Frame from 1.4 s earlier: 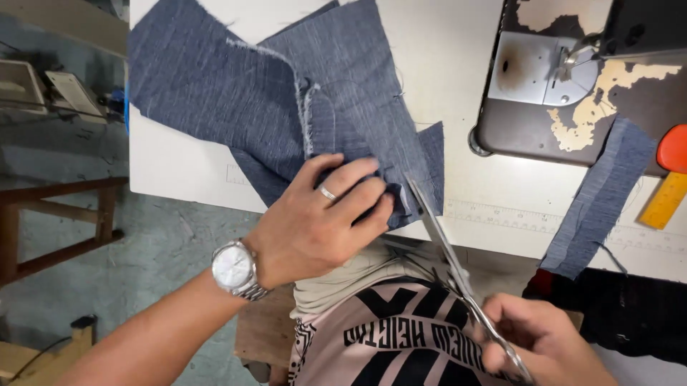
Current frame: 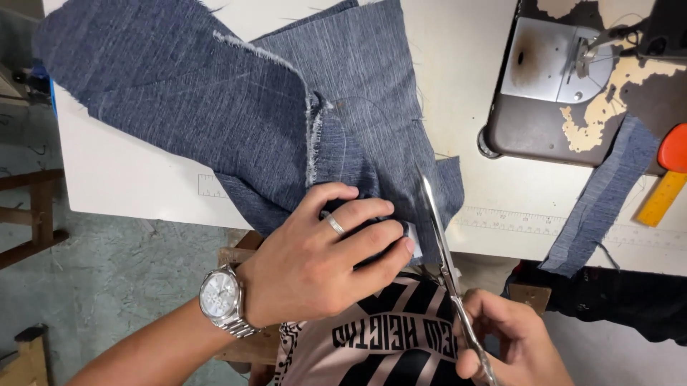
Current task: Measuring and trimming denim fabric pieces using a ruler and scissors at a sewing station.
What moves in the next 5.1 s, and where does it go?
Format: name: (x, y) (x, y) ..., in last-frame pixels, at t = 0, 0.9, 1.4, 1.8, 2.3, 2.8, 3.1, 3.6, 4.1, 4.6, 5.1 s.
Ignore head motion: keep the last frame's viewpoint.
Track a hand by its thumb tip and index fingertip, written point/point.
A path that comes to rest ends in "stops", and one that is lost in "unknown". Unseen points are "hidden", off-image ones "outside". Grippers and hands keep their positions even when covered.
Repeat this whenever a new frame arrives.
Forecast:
silver metal scissors: (451, 277) (444, 253) (449, 255) (456, 264) (450, 272) (445, 250) (446, 253) (453, 259) (457, 268) (447, 250) (452, 251)
large sewn blue denim piece: (290, 123) (308, 127) (315, 130) (354, 123) (354, 101) (347, 99) (353, 98) (370, 104) (357, 92) (361, 103) (362, 104)
left hand: (400, 247)/(401, 244) (398, 264)/(401, 265) (381, 218)/(363, 181) (350, 210)/(357, 171) (329, 140)/(319, 82) (415, 183)/(376, 95) (413, 187)/(382, 94) (407, 207)/(413, 93) (425, 183)/(397, 87) (430, 200)/(396, 99) (419, 223)/(409, 122)
right hand: (451, 355)/(467, 344) (451, 336)/(465, 329) (446, 324)/(468, 327) (461, 345)/(472, 343) (451, 344)/(456, 345) (439, 318)/(460, 319) (440, 328)/(457, 331) (448, 335)/(466, 332) (457, 342)/(470, 338) (436, 324)/(460, 328) (441, 325)/(462, 329)

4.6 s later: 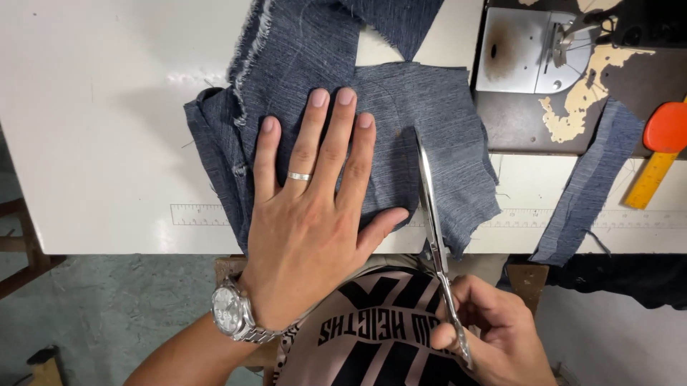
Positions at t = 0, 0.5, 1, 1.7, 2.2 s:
silver metal scissors: (438, 252) (442, 253) (451, 256) (456, 255) (462, 258)
left hand: (413, 209)/(368, 112) (405, 234)/(383, 135) (377, 255)/(392, 152) (409, 188)/(370, 71) (395, 197)/(383, 74)
right hand: (431, 330)/(457, 329) (436, 331)/(459, 330) (447, 328)/(469, 329) (461, 331)/(482, 322) (471, 341)/(495, 330)

